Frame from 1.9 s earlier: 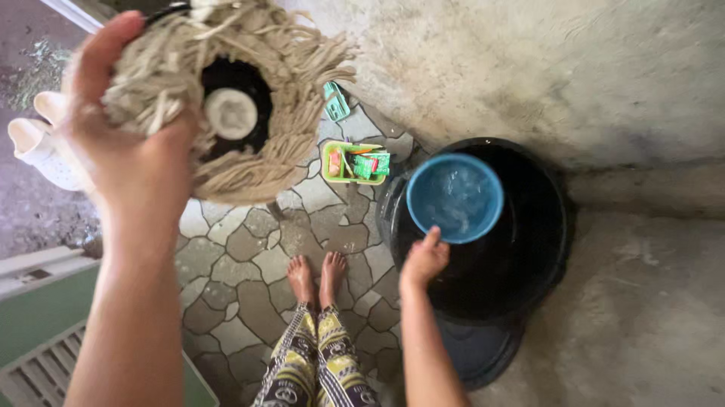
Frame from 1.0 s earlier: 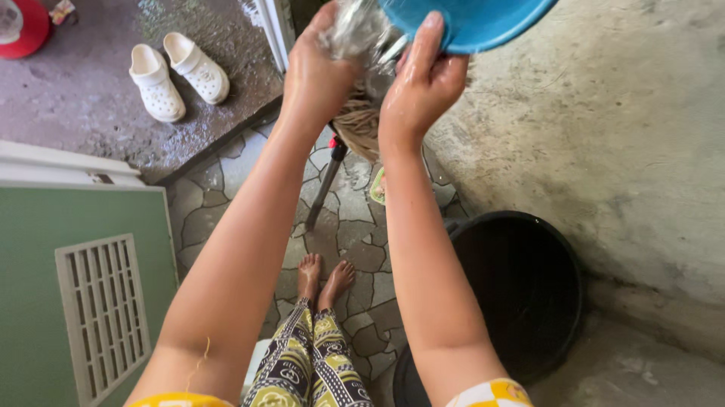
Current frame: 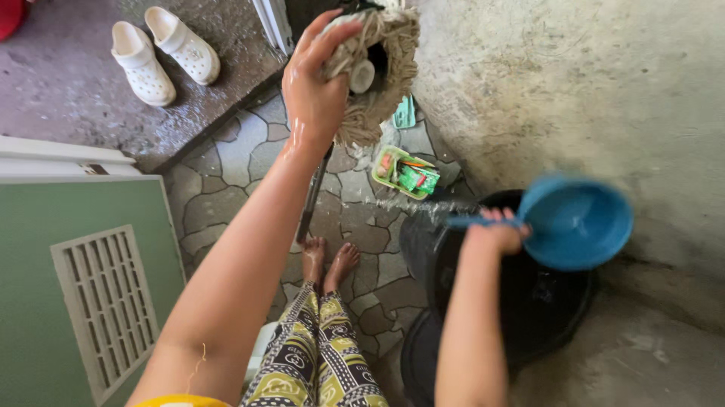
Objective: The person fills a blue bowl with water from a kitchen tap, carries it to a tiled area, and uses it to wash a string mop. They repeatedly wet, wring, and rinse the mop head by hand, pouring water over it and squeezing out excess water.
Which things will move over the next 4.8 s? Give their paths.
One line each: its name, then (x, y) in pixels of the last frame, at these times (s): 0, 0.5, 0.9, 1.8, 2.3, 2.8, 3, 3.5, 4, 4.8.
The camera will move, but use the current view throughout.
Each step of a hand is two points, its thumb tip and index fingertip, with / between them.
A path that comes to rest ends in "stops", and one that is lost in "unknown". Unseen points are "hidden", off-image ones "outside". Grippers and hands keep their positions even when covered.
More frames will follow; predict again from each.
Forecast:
string mop with round black head: (365, 72) (375, 83) (348, 97) (257, 161) (278, 214) (264, 233) (264, 243) (317, 201) (365, 275) (374, 262)
blue plastic water dipper: (572, 224) (522, 326) stops
left hand: (343, 71)/(352, 28) (340, 114)/(328, 43) (331, 168)/(266, 50) (294, 101)/(285, 86) (296, 190)/(324, 136) (308, 206)/(311, 179) (299, 196)/(303, 179) (262, 188)/(288, 146) (374, 267)/(365, 245) (414, 327)/(390, 230)
right hand: (533, 220)/(510, 208) (374, 116)/(381, 101) (374, 89)/(377, 73) (313, 163)/(320, 135) (302, 186)/(307, 195) (324, 185)/(314, 182) (301, 205)/(309, 180) (347, 182)/(336, 187) (357, 196)/(341, 196) (377, 216)/(394, 210)

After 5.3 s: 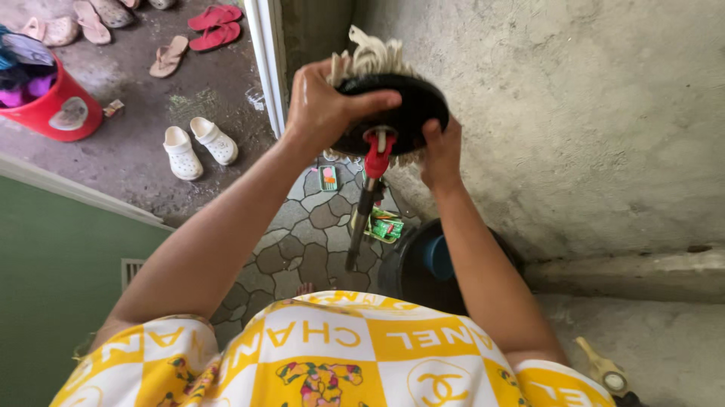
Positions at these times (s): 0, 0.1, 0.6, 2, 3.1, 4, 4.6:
string mop with round black head: (383, 111) (391, 89) (379, 66) (350, 135) (325, 189) (345, 165) (355, 165)
left hand: (390, 97)/(362, 78) (389, 67)/(365, 53) (369, 98)/(351, 73) (334, 97)/(329, 99) (326, 212)/(326, 194) (340, 194)/(322, 175) (344, 193)/(329, 173)
right hand: (435, 115)/(417, 92) (450, 103)/(421, 80) (464, 61)/(423, 43) (351, 129)/(336, 127) (342, 166)/(338, 172) (378, 143)/(372, 153) (399, 138)/(389, 160)

